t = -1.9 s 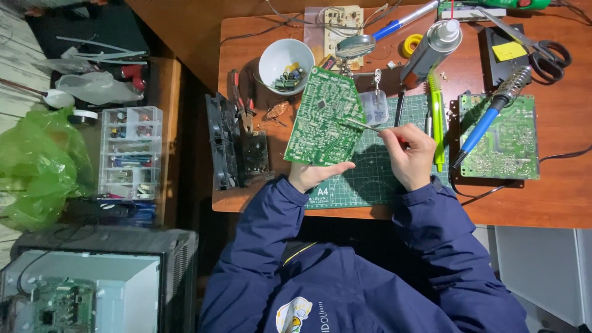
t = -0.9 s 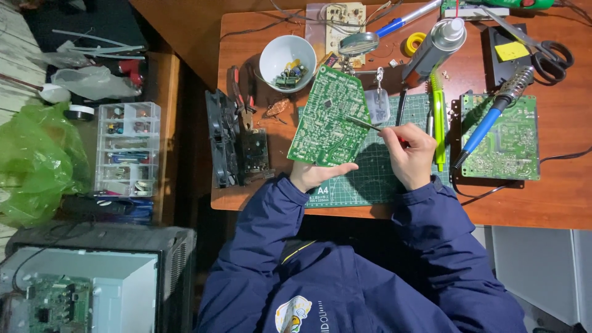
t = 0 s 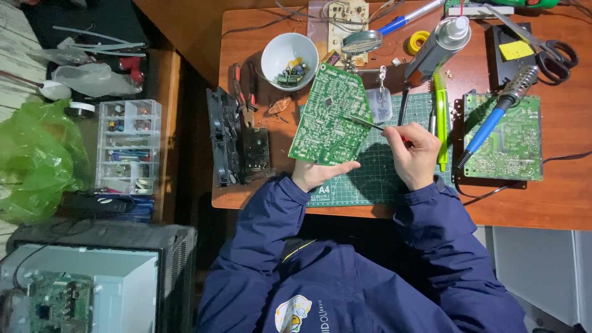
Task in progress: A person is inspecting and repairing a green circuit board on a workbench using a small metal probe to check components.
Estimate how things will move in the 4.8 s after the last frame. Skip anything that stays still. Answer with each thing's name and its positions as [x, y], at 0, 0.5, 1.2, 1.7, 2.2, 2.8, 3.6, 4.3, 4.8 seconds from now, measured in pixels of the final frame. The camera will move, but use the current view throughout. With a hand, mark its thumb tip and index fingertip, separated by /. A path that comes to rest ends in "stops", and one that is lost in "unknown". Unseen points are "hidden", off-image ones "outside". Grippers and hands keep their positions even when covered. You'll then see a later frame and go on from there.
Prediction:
green circuit board with a cut corner: [331, 116] [336, 117] [335, 116] [335, 114] [333, 116] [332, 115] [332, 116] [349, 126] [348, 126]
thin metal probe with red handle: [380, 129] [380, 127] [379, 127] [379, 126] [377, 128] [378, 127] [400, 140] [398, 146] [398, 148]
left hand: [351, 174]/[338, 138] [364, 167]/[346, 143] [367, 165]/[342, 142] [363, 163]/[338, 143] [363, 166]/[341, 140] [349, 161]/[340, 128] [349, 175]/[337, 126] [349, 171]/[332, 124] [362, 189]/[355, 126]

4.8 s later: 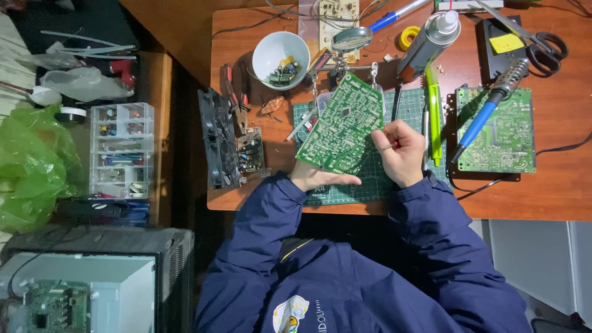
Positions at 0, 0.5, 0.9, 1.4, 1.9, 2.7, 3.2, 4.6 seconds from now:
green circuit board with a cut corner: [342, 125] [342, 121] [339, 119] [343, 123] [340, 125] [340, 128] [345, 125] [355, 134]
thin metal probe with red handle: [392, 145] [394, 147] [393, 148] [391, 148] [387, 153] [412, 137] [403, 138] [383, 150]
left hand: [358, 187]/[349, 125] [346, 191]/[339, 134] [346, 187]/[339, 129] [352, 184]/[343, 124] [358, 184]/[347, 121] [330, 155]/[346, 129] [322, 146]/[358, 146] [330, 161]/[349, 146]
right hand: [375, 130]/[380, 138] [379, 131]/[381, 138] [378, 131]/[378, 137] [373, 133]/[381, 138] [373, 134]/[380, 141] [383, 129]/[376, 139] [376, 134]/[382, 135] [380, 138]/[392, 143]

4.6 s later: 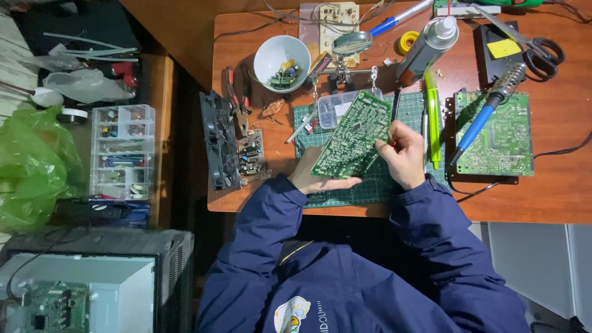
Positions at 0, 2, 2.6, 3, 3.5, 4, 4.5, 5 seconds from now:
green circuit board with a cut corner: [354, 136] [335, 125] [328, 121] [327, 120] [327, 119] [327, 117] stops
thin metal probe with red handle: [382, 152] [386, 132] [379, 131] [377, 130] [376, 130] [374, 128] stops
left hand: [329, 162]/[348, 148] [347, 166]/[345, 140] [343, 153]/[331, 130] [344, 153]/[328, 129] [343, 153]/[328, 130] [342, 152]/[325, 127] [340, 148]/[329, 130] [340, 148]/[323, 126]
right hand: [378, 139]/[390, 145] [386, 131]/[381, 133] [388, 125]/[392, 144] [387, 126]/[393, 145] [384, 125]/[388, 143] [383, 126]/[382, 139] stops

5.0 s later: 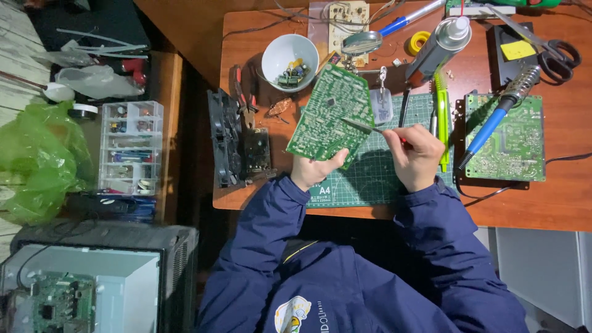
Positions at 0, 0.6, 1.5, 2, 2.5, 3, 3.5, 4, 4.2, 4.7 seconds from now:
thin metal probe with red handle: [377, 130] [390, 127] [384, 126] [384, 127] [383, 127] [384, 126] [383, 127] [388, 128] [385, 128] [390, 126]
right hand: [388, 128]/[388, 139] [400, 124]/[396, 132] [392, 125]/[393, 135] [393, 123]/[393, 137] [392, 124]/[392, 137] [393, 122]/[391, 135] [393, 123]/[392, 135] [397, 123]/[392, 137] [394, 123]/[391, 137] [400, 123]/[394, 135]

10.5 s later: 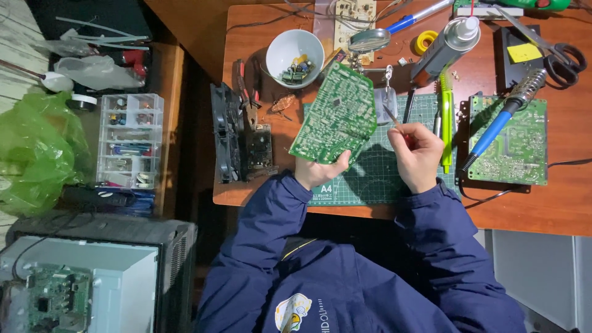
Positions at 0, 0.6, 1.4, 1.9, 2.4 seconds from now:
green circuit board with a cut corner: [335, 116] [360, 133] [365, 144] [363, 144] [347, 120]
thin metal probe with red handle: [397, 126] [396, 150] [392, 155] [391, 164] [400, 161]
left hand: [348, 154]/[336, 127] [355, 181]/[354, 139] [361, 164]/[355, 144] [361, 163]/[358, 143] [352, 157]/[343, 132]
right hand: [391, 128]/[389, 130] [387, 132]/[395, 119] [387, 134]/[397, 129] [385, 136]/[398, 132] [389, 132]/[402, 119]

